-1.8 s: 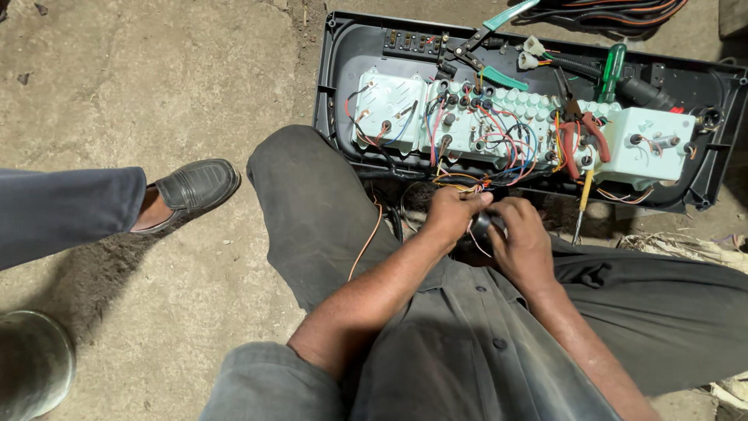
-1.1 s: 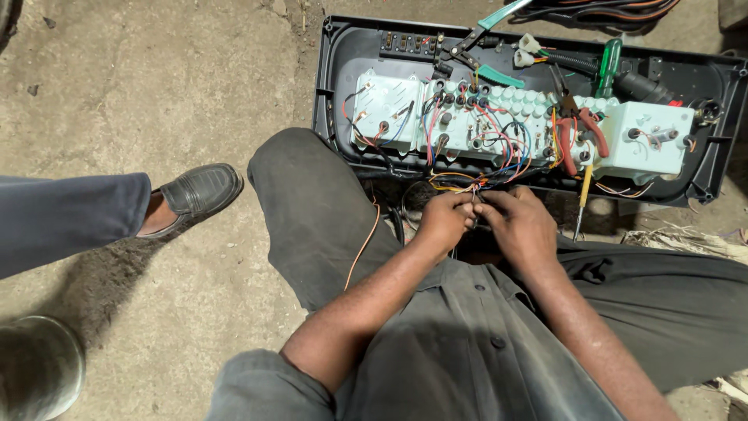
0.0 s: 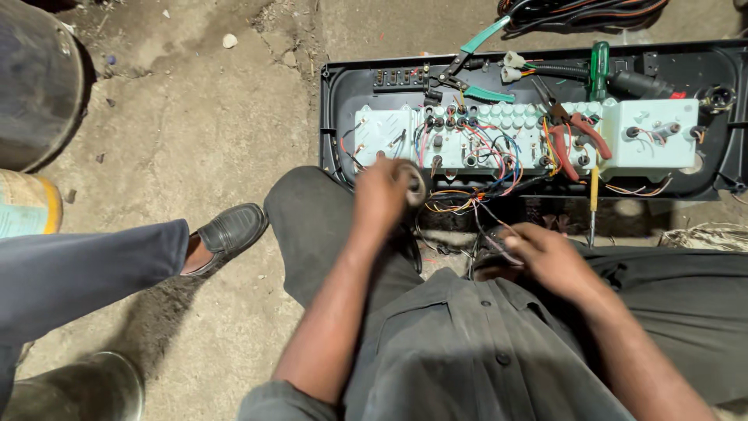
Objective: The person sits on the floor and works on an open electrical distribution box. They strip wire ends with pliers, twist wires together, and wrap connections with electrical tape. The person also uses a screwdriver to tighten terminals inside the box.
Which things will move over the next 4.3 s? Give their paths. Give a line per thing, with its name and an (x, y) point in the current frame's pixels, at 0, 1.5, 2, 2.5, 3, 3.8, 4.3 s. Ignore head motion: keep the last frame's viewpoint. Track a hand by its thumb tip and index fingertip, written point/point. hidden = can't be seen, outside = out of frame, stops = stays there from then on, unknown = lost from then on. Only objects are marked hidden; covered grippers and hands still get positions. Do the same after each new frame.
black electrical tape roll: (410, 184) (380, 105) stops
bundle of thin multicoloured wires: (477, 199) (515, 215) (497, 182) (483, 177) (477, 174) (481, 172) (487, 171)
left hand: (406, 171)/(408, 163) (526, 184)/(516, 131) (492, 175)/(492, 142) (482, 165)/(475, 149) (475, 176)/(455, 144) (480, 193)/(447, 147) (461, 181)/(450, 154)
right hand: (503, 240)/(492, 240) (539, 237)/(537, 227) (501, 176)/(506, 150) (496, 178)/(496, 157) (491, 167)/(497, 163) (508, 169)/(513, 163) (514, 180)/(525, 175)

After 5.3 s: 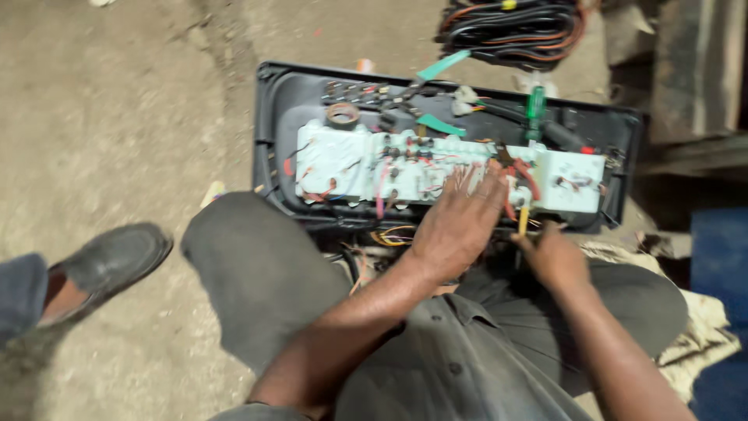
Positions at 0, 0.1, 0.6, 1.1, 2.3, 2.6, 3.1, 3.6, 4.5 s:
green-handled screwdriver with yellow shaft: (529, 175) (531, 178) (559, 197) (563, 179) (548, 193) stops
bundle of thin multicoloured wires: (435, 196) (443, 192) (439, 190) (435, 186) (448, 226) (460, 236) (470, 221) (461, 225) (452, 241)
left hand: (485, 218)/(486, 180) (490, 212)/(492, 196) (470, 209)/(462, 203) (470, 209)/(463, 206) (461, 213)/(451, 211) (465, 220)/(460, 214) (458, 206)/(459, 201) (453, 201)/(455, 201) (467, 209)/(471, 201)
right hand: (519, 234)/(546, 230) (511, 233)/(541, 229) (554, 236)/(560, 207) (557, 207)/(558, 185) (485, 210)/(487, 166) (485, 209)/(488, 164) (482, 217)/(485, 199) (487, 211)/(485, 203) (474, 213)/(486, 230)

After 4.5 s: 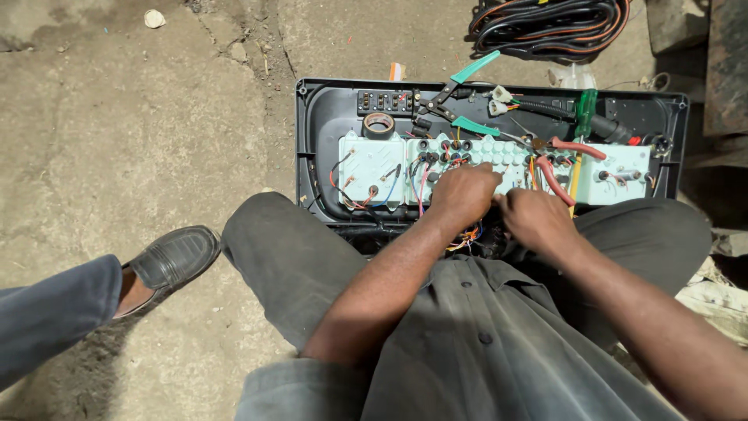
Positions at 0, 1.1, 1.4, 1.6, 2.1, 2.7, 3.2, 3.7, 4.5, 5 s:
left hand: (490, 192)/(493, 184) (479, 202)/(478, 195) (478, 197)/(478, 189) (477, 187)/(480, 186) (486, 186)/(485, 185) (489, 185)/(485, 185) (482, 186)/(483, 184) (487, 196)/(487, 194) (491, 198)/(495, 191) (491, 200)/(497, 189)
right hand: (497, 196)/(510, 212) (498, 194)/(495, 206) (491, 211)/(504, 195) (503, 210)/(505, 203) (498, 210)/(508, 205) (503, 209)/(510, 203) (510, 206)/(519, 202) (503, 199)/(500, 210) (503, 194)/(496, 203) (503, 194)/(498, 202)

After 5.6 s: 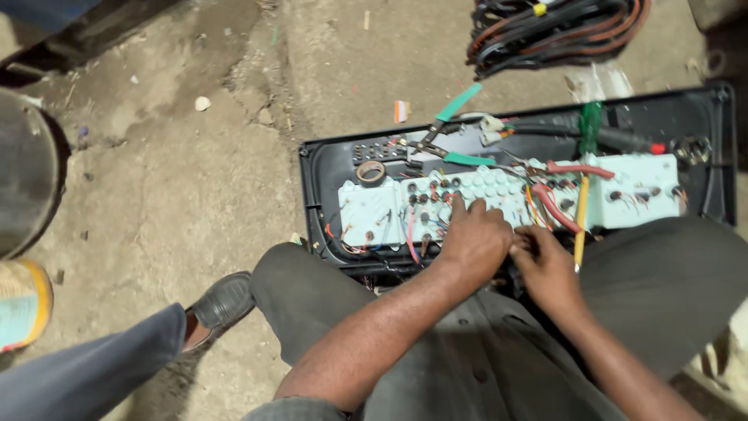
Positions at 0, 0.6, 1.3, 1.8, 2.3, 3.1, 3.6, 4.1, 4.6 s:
bundle of thin multicoloured wires: (437, 228) (446, 222) (443, 219) (441, 216) (480, 276) (478, 276) (471, 272) (477, 251) (485, 246)
left hand: (495, 240)/(494, 232) (495, 241)/(491, 236) (490, 240)/(485, 234) (487, 241)/(485, 233) (491, 238)/(485, 232) (495, 237)/(494, 231) (497, 237)/(491, 233) (463, 205)/(459, 196) (465, 206)/(462, 198)
right hand: (514, 246)/(518, 232) (519, 249)/(522, 206) (506, 242)/(506, 206) (499, 236)/(495, 217) (500, 239)/(499, 226) (501, 237)/(504, 228) (496, 238)/(500, 228) (511, 229)/(518, 225) (517, 232)/(531, 224)

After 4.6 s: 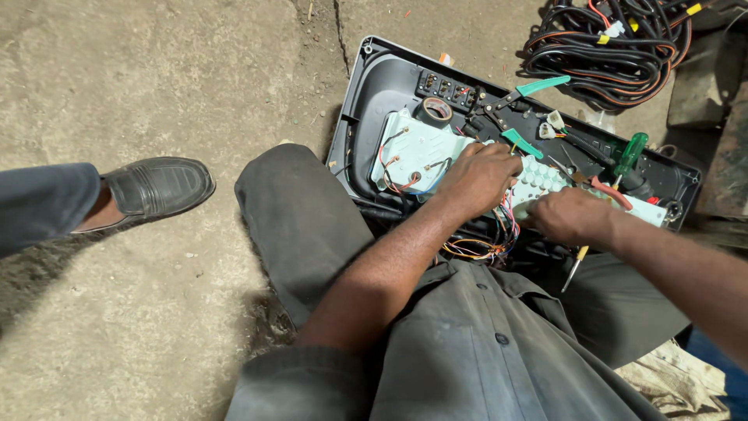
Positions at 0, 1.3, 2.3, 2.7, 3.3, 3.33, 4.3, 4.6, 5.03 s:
red-handled pliers: (588, 185) (588, 185) (588, 185) (588, 185) (592, 178) (591, 178) (576, 142) stops
bundle of thin multicoloured wires: (505, 228) (506, 233) (504, 229) (479, 202) (482, 197) (481, 196) (474, 191) (467, 190) (465, 185)
left hand: (512, 183)/(512, 174) (512, 186)/(514, 177) (512, 187)/(514, 177) (542, 218)/(540, 213) (533, 216)/(525, 210) (532, 215)/(524, 210) (533, 211)/(502, 213) (529, 210)/(502, 212) (525, 209)/(505, 209)
right hand: (533, 223)/(546, 220) (537, 223)/(539, 241) (542, 222)/(537, 229) (602, 228)/(584, 234) (584, 199)/(605, 178) (585, 199)/(603, 180) (534, 227)/(523, 221) (524, 208)/(515, 206) (513, 205)/(506, 200)

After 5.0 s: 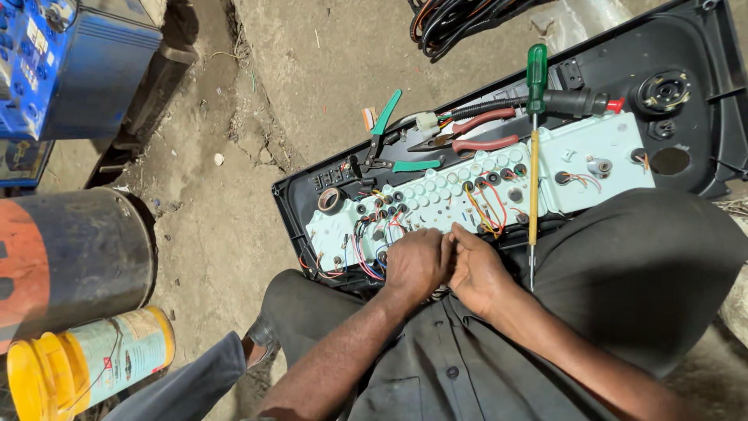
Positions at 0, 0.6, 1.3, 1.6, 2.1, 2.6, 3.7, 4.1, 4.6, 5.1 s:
bundle of thin multicoloured wires: (381, 251) (380, 256) (381, 255) (378, 259) (392, 269) (445, 283) (451, 266) (456, 268) stops
left hand: (450, 238)/(436, 246) (444, 262)/(440, 249) (445, 256)/(437, 255) (447, 248)/(438, 255) (451, 247)/(444, 255) (429, 261)/(427, 258) (323, 227)/(319, 227) stops
right hand: (458, 229)/(449, 227) (447, 235)/(442, 233) (455, 245)/(444, 256) (453, 254)/(451, 242) (462, 255)/(460, 244) (463, 260)/(464, 253) (462, 260)/(492, 252) (467, 257)/(493, 248) (470, 256)/(492, 249) (472, 261)/(480, 242)

